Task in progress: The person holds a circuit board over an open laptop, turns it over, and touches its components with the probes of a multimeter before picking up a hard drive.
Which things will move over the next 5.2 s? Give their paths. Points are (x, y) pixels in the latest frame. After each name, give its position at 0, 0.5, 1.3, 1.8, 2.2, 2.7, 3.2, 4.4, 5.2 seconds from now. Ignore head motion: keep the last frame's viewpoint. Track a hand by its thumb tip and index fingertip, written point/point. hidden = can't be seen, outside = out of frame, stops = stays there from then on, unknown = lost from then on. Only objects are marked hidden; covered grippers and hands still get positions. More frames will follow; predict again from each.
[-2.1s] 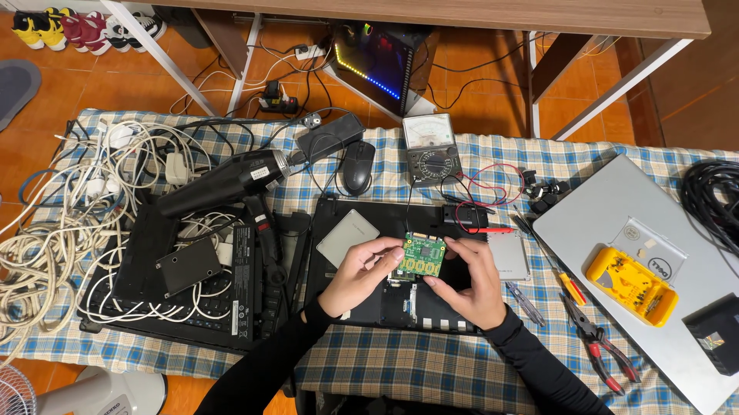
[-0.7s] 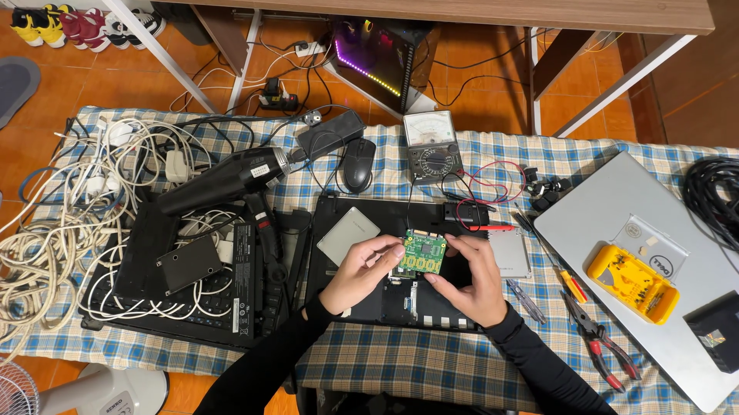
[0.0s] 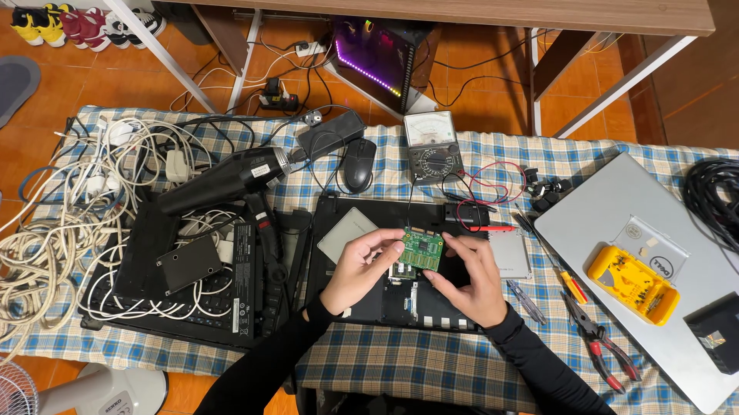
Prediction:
small green circuit board: (421, 249) (421, 248) (422, 247) (424, 248) (425, 247) (426, 247) (426, 248) (415, 234) (334, 241)
left hand: (399, 250)/(405, 235) (399, 251)/(404, 232) (401, 250)/(407, 230) (404, 256)/(413, 244) (405, 256)/(410, 246) (405, 257)/(411, 247) (401, 252)/(412, 246) (398, 249)/(403, 226) (325, 262)/(317, 234)

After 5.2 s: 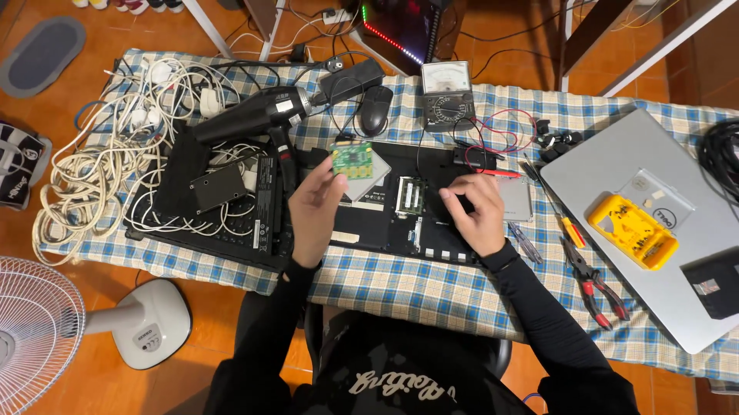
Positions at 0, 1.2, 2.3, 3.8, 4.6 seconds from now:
small green circuit board: (352, 160) (446, 199) stops
red multimeter probe: (500, 173) (500, 173) (531, 145) (565, 152) (474, 168)
black multimeter probe: hidden hidden hidden (395, 110) (417, 163)
left hand: (342, 181)/(337, 158) (409, 268)/(405, 233) (355, 300)/(354, 288) (403, 118)/(408, 107) (435, 172)/(444, 160)
right hand: (445, 191)/(449, 193) (559, 174)/(559, 166) (526, 155)/(524, 146) (550, 154)/(547, 139) (463, 186)/(460, 171)

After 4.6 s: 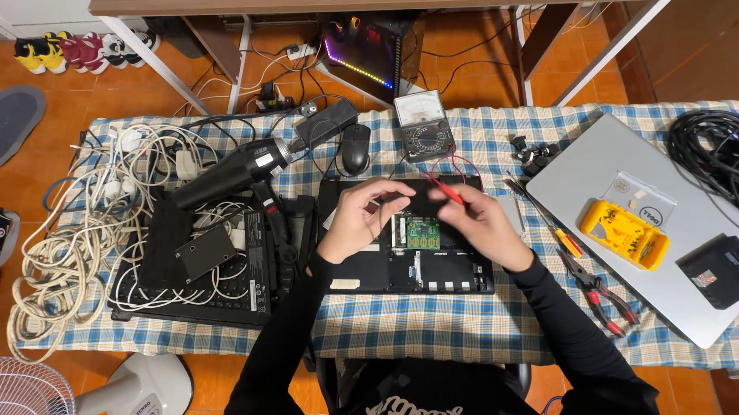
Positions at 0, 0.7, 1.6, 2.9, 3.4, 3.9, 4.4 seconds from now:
red multimeter probe: (448, 191) (432, 188) (486, 187) (469, 195) (465, 197) (468, 202) (462, 204)
black multimeter probe: (390, 197) (404, 182) (397, 185) (403, 198) stops
right hand: (440, 212)/(434, 196) (420, 197)/(421, 188) (474, 191)/(465, 184) (454, 199)/(452, 192) (451, 202)/(450, 194) (455, 202)/(457, 203) (449, 203)/(451, 206)

